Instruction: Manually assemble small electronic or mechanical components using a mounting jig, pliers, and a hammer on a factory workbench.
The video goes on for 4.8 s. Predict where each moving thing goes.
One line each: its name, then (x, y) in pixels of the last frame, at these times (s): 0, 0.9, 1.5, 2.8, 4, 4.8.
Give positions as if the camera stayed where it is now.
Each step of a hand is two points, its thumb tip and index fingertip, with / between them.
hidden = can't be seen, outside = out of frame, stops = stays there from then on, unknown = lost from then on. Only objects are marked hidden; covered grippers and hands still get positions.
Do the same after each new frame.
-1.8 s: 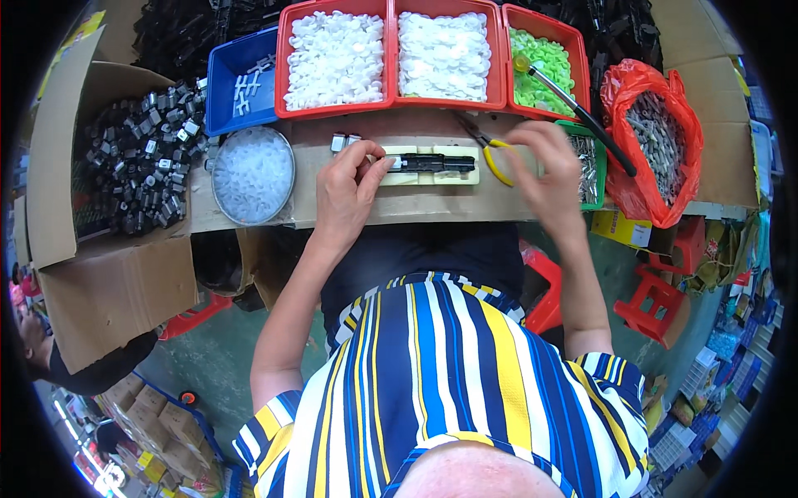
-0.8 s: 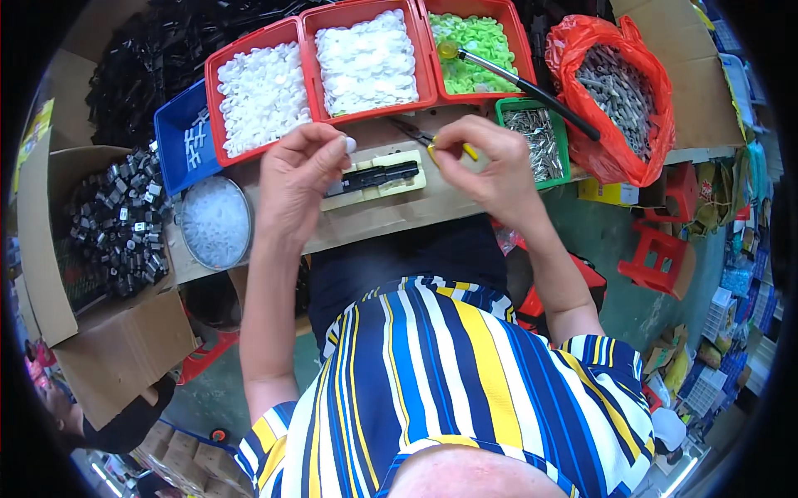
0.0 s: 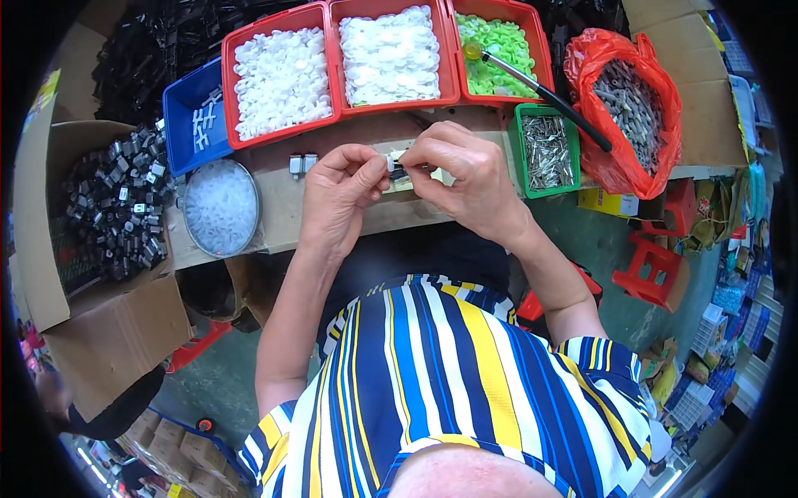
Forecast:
small white plastic gear: (388, 164) (391, 178) (367, 175) (367, 176) (367, 176) hidden
left hand: (376, 160)/(373, 156) (396, 190)/(393, 160) (366, 203)/(365, 180) (402, 65)/(406, 51) (404, 54)/(403, 44) (431, 141)/(433, 123)
right hand: (414, 172)/(416, 164) (405, 182)/(403, 171) (380, 172)/(379, 165) (540, 141)/(543, 134) (532, 131)/(533, 123) (449, 128)/(446, 118)

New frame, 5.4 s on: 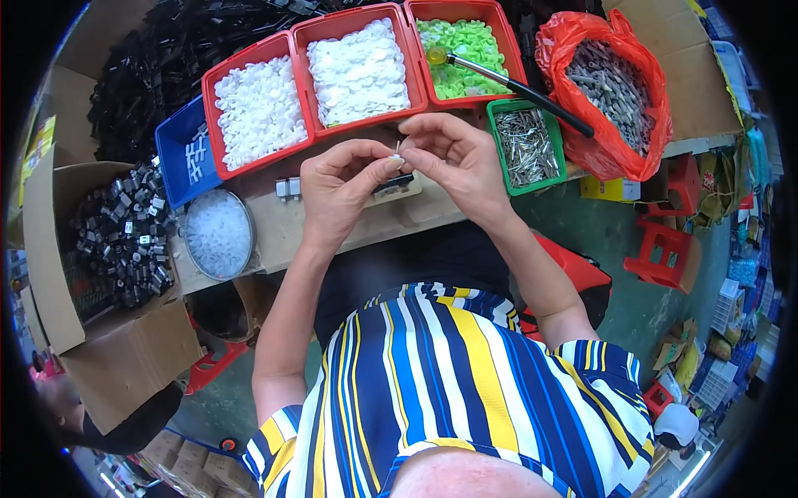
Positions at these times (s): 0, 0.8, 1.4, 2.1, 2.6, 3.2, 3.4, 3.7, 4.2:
small white plastic gear: (397, 158) (370, 183) (354, 189) hidden hidden hidden hidden hidden hidden
small white plastic gear: hidden hidden hidden hidden hidden (447, 124) (428, 131) (423, 134) (433, 138)
thin metal axle pin: hidden hidden hidden hidden hidden (457, 131) (439, 136) (431, 140) (435, 144)
left hand: (392, 164)/(393, 156) (354, 196)/(347, 173) (360, 212)/(359, 196) (396, 163)/(396, 147) (459, 81)/(456, 79) (441, 129)/(439, 130) (423, 134)/(424, 133) (418, 144)/(417, 137) (423, 150)/(423, 140)
right hand: (405, 158)/(400, 141) (382, 182)/(382, 176) (370, 192)/(366, 186) (524, 149)/(526, 139) (523, 144)/(526, 143) (465, 135)/(475, 129) (445, 143)/(455, 135) (438, 145)/(447, 139) (441, 150)/(450, 141)

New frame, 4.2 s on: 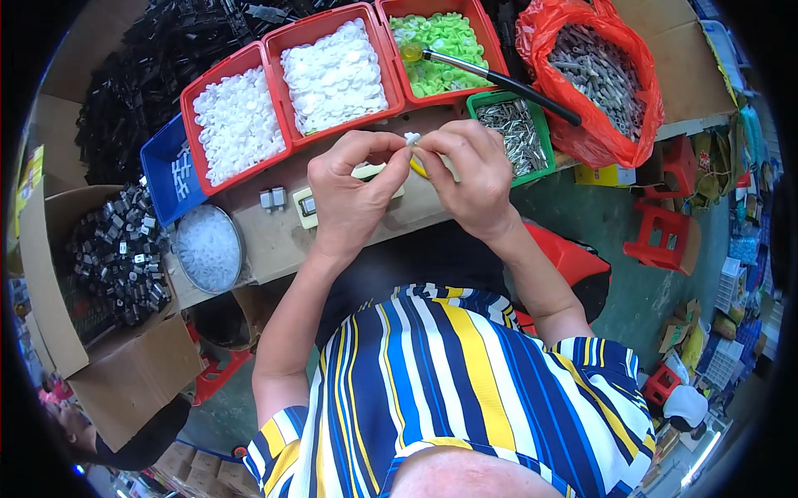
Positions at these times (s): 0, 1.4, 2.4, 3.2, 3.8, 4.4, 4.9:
small white plastic gear: (411, 138) (356, 183) hidden hidden (385, 212) (385, 211) (372, 210)
thin metal axle pin: (413, 144) hidden hidden hidden (386, 214) (381, 216) (369, 211)
left hand: (402, 151)/(401, 141) (348, 213)/(339, 194) (325, 209)/(319, 201) (325, 218)/(321, 212) unknown
right hand: (420, 150)/(428, 140) (369, 185)/(369, 176) (397, 212)/(392, 202) (356, 198)/(362, 194) (406, 201)/(405, 194) (394, 219)/(393, 213) (378, 220)/(376, 208)

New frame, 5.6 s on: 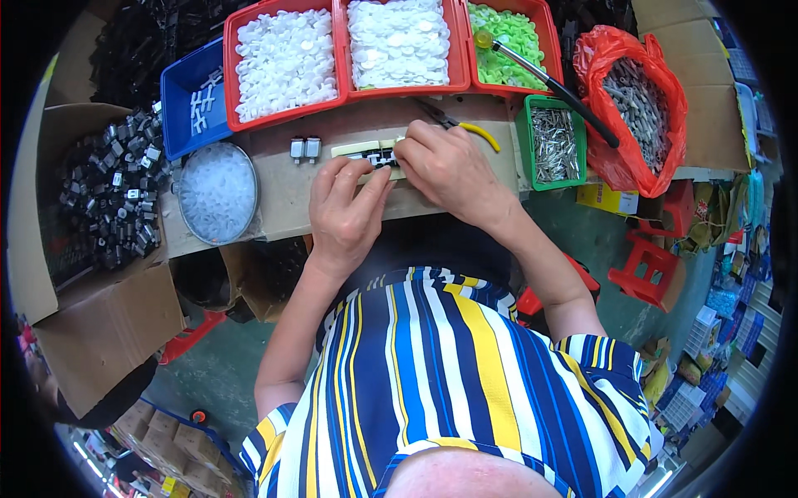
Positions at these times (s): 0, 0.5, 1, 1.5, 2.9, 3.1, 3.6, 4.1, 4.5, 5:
slim grey plastic strip: hidden hidden hidden (607, 87) (620, 90) (616, 94) (601, 89) (591, 92) (577, 86) (574, 90)
left hand: (382, 187)/(384, 172) (382, 184)/(390, 167) (378, 185)/(384, 166) (383, 187)/(386, 168) (211, 86)/(207, 72) (217, 83)/(217, 70) (228, 80)/(220, 73) (218, 87)/(212, 79) (220, 95)/(216, 88) (216, 111)/(210, 109)
right hand: (407, 165)/(411, 158) (403, 160)/(399, 149) (401, 174)/(397, 158) (620, 95)/(615, 80) (623, 102)/(621, 83) (618, 106)/(615, 87) (602, 97)/(600, 81) (594, 102)/(590, 85) (581, 96)/(576, 78) (578, 103)/(573, 84)

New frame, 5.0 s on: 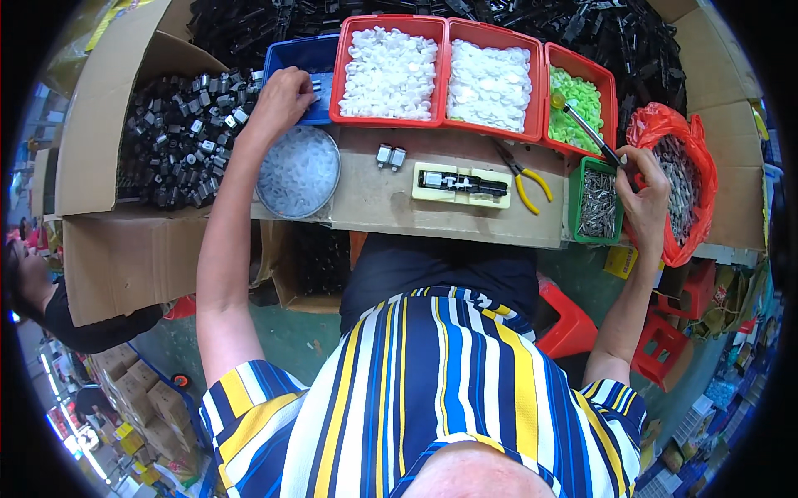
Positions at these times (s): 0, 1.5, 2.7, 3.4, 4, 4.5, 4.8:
slim grey plastic strip: (623, 159) (563, 154) (468, 187) (486, 193) (488, 189) stops
tiny white plastic piece: (312, 93) (309, 136) (303, 206) (447, 191) (463, 190) hidden hidden
left hand: (309, 97)/(304, 93) (296, 135)/(294, 128) (298, 214)/(295, 207) (437, 197)/(437, 189) (454, 199)/(458, 182) (455, 196)/(460, 173) (461, 193)/(466, 178)
right hand: (625, 170)/(624, 154) (558, 158)/(566, 148) (465, 191)/(470, 182) (490, 191)/(485, 194) (490, 187)/(489, 193) (496, 184)/(500, 193) (488, 188)/(498, 194)

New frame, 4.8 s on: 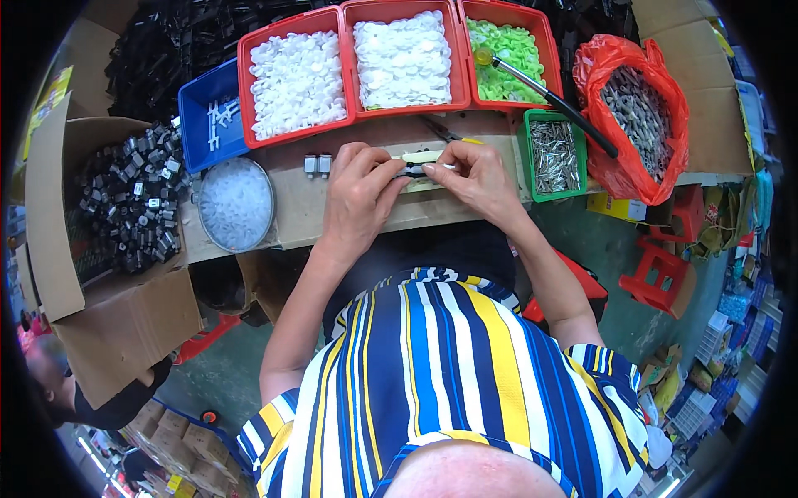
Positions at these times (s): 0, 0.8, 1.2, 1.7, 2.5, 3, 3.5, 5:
small hammer with yellow head and black grip: (552, 98) (552, 98) (552, 98) (552, 98) (552, 98) (552, 98) (552, 98) (501, 196)
black plastic housing cover: hidden hidden hidden hidden (410, 167) (388, 173) (392, 172) (416, 167)
left hand: (399, 182)/(399, 165) (401, 179)/(404, 169) (404, 181)/(405, 173) (396, 170)/(390, 150) (381, 161)/(386, 155) (339, 159)/(335, 147) (358, 172)/(351, 160) (416, 208)/(393, 156)
right hand: (428, 168)/(441, 171) (436, 173)/(449, 161) (439, 14)/(447, 5) outside (430, 180)/(426, 151) (406, 187)/(405, 163) (402, 185)/(400, 160) (482, 193)/(477, 167)

